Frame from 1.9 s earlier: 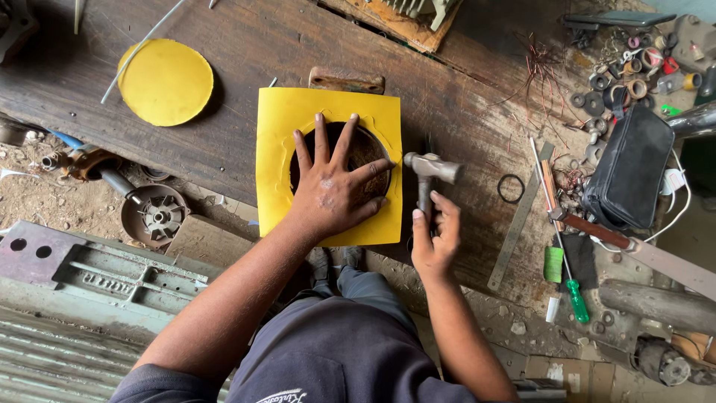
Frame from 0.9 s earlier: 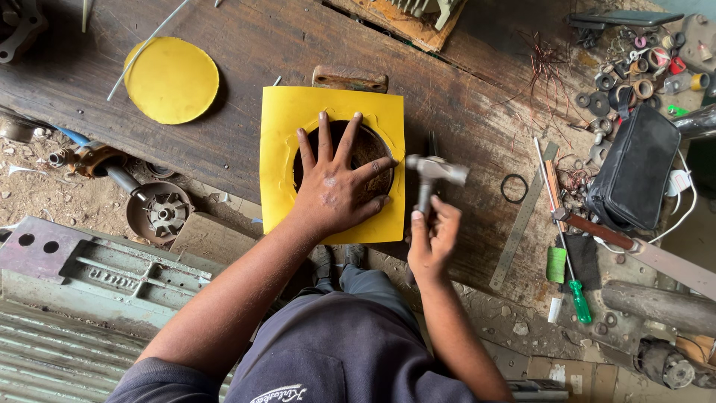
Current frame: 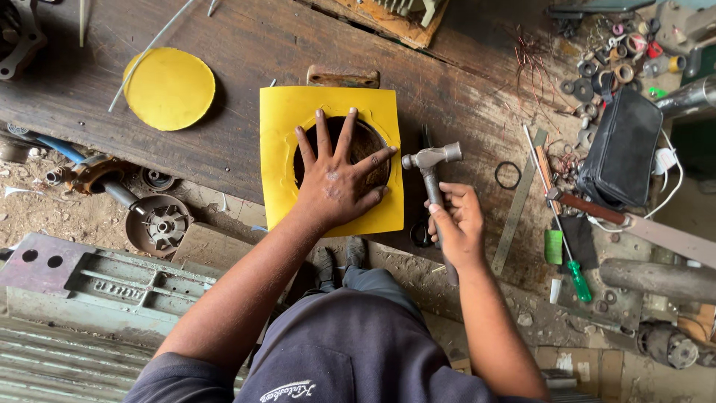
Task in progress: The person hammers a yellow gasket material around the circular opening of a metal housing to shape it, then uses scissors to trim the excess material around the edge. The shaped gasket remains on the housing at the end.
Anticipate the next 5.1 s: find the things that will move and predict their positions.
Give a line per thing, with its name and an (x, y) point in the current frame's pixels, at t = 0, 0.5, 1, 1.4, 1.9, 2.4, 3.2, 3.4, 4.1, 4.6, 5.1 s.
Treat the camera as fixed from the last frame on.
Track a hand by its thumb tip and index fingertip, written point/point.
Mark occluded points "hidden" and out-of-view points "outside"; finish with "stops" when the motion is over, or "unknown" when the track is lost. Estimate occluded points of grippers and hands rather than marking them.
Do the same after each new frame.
ball-peen hammer: (432, 186) (427, 186) (431, 179) (427, 179) (439, 198) (449, 193) (445, 189) (446, 188) (448, 187) (448, 192) (422, 201)
right hand: (435, 208)/(442, 187) (429, 209)/(436, 191) (433, 200)/(443, 181) (427, 199)/(436, 181) (444, 222)/(452, 200) (456, 214)/(458, 192) (458, 211)/(457, 188) (460, 212)/(458, 188) (460, 211)/(460, 189) (450, 212)/(460, 195) (416, 220)/(430, 211)

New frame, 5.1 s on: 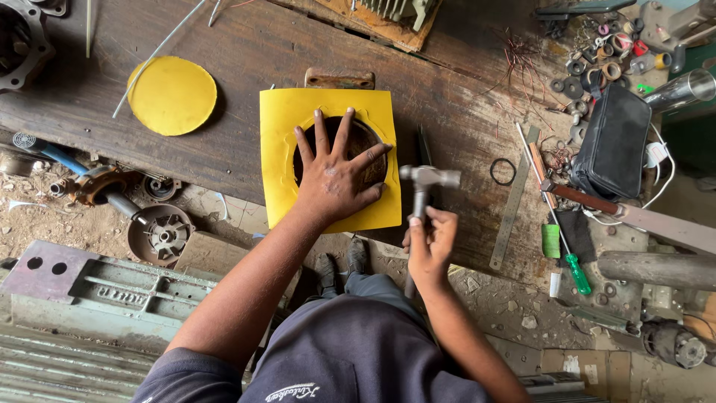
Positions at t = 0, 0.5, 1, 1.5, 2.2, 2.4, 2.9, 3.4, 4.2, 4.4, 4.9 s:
ball-peen hammer: (421, 201) (415, 200) (456, 197) (465, 206) (464, 200) stops
left hand: (381, 191)/(386, 143) (381, 192)/(386, 145) (382, 188)/(387, 142) (388, 183)/(393, 138) (375, 164)/(381, 126) (336, 140)/(345, 113) (308, 125)/(322, 111) (306, 125)/(265, 93) (278, 145)/(265, 145) (276, 161)/(264, 162) (265, 168)/(240, 149)
right hand: (415, 221)/(429, 212) (410, 221)/(420, 211) (454, 213)/(469, 204) (454, 204)/(464, 191) (399, 175)/(401, 161) (397, 174)/(400, 164) (393, 173)/(397, 163) (395, 173)/(404, 156) (382, 157)/(386, 133) (378, 139)/(366, 120) (356, 140)/(354, 113)

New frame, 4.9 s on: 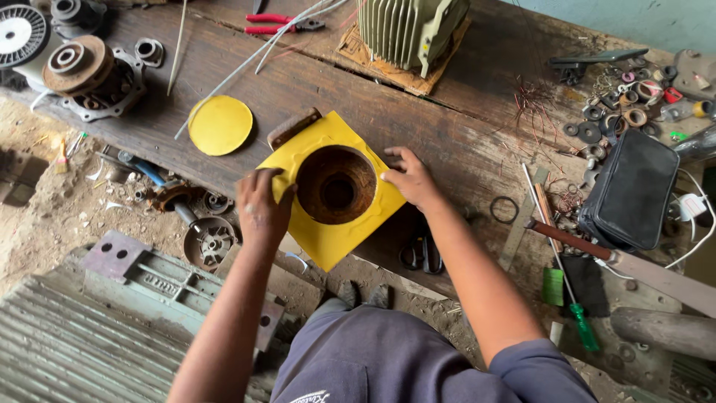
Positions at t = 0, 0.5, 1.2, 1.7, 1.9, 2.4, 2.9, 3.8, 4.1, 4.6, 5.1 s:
ball-peen hammer: (461, 233) (461, 233) (461, 233) (461, 233) (461, 233) (465, 246) (469, 223) (434, 195) (432, 180) (437, 180) (441, 193)
left hand: (293, 190)/(273, 172) (324, 210)/(285, 182) (342, 223)/(359, 150) (348, 224)/(360, 164) (360, 224)/(366, 168) (380, 226)/(388, 177) (393, 229)/(401, 181) stops
right hand: (380, 172)/(380, 148) (363, 165)/(364, 145) (355, 166)/(358, 147) (360, 172)/(363, 152) (366, 173)/(370, 151) (462, 276)/(484, 259) (466, 250)/(471, 234) (453, 220)/(457, 204) (454, 205)/(452, 187) (461, 201)/(456, 185) (462, 218)/(462, 200)

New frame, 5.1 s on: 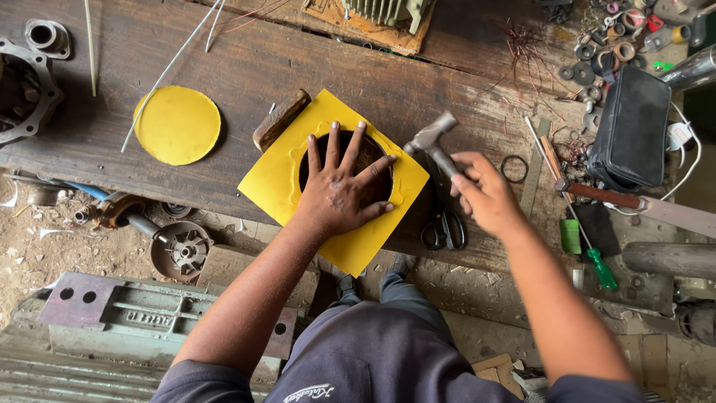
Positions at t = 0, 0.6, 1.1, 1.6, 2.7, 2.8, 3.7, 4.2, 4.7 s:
ball-peen hammer: (444, 161) (430, 185) (421, 191) (435, 192) (439, 197) (434, 198) (436, 202) (438, 193) (435, 187)
right hand: (457, 179)/(453, 160) (424, 209)/(436, 196) (419, 213)/(430, 201) (434, 216)/(444, 202) (439, 223)/(446, 209) (439, 225)/(445, 210) (438, 227)/(445, 215) (441, 217)/(448, 203) (441, 210)/(446, 197)

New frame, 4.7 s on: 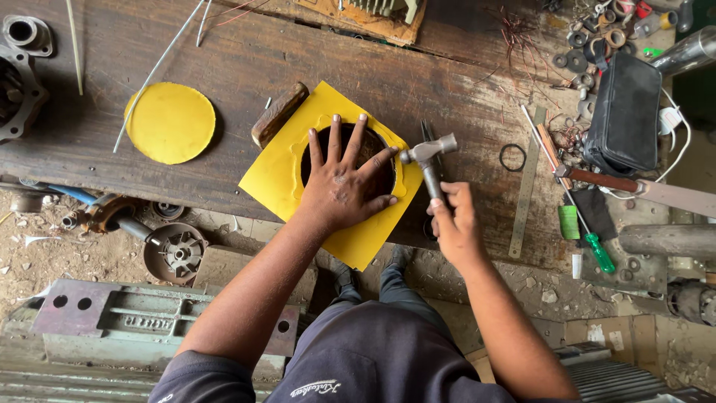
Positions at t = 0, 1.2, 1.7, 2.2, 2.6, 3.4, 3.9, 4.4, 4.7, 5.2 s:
ball-peen hammer: (432, 179) (423, 185) (425, 188) (424, 182) (425, 184) (480, 191) (492, 203) stops
yellow gasket sheet with hole: (335, 174) (335, 174) (335, 174) (335, 174) (335, 174) (330, 163) (327, 160) (370, 199) (395, 210) (405, 234)
left hand: (396, 202)/(395, 145) (400, 207)/(398, 148) (399, 205)/(399, 146) (398, 206)/(398, 147) (398, 201)/(396, 143) (273, 177)/(231, 160) (268, 181)/(259, 183) (299, 249)/(293, 230) (299, 262)/(285, 251) (428, 214)/(418, 199)
right hand: (438, 202)/(443, 189) (420, 212)/(432, 201) (419, 212)/(432, 201) (422, 208)/(435, 197) (420, 204)/(432, 193) (469, 194)/(475, 182) (366, 139)/(380, 105) (431, 169)/(419, 147) (430, 201)/(412, 184) (442, 201)/(434, 182)

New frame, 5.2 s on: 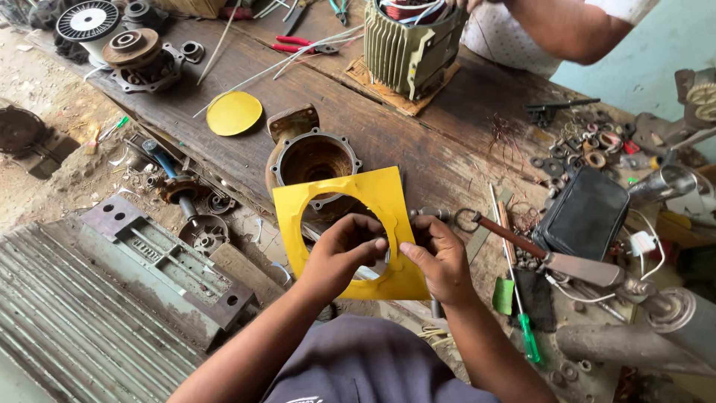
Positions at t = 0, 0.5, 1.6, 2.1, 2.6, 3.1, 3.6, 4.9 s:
yellow gasket sheet with hole: (346, 235) (310, 256) (267, 242) (268, 222) (269, 213) (247, 214) (242, 224) (233, 213)
large black scissors: (391, 220) (391, 220) (405, 216) (420, 281) (372, 337) (350, 335) (367, 339) (367, 344)
left hand: (382, 242)/(381, 230) (351, 258)/(354, 251) (302, 239)/(310, 229) (308, 227)/(317, 224) (317, 218)/(328, 210) (297, 221)/(307, 217) (289, 219)/(294, 232) (292, 214)/(296, 219)
right hand: (406, 245)/(403, 225) (371, 265)/(371, 246) (401, 236)/(413, 237) (395, 338)/(401, 309) outside/(385, 383) outside/(364, 372) outside/(382, 378) outside/(386, 387)

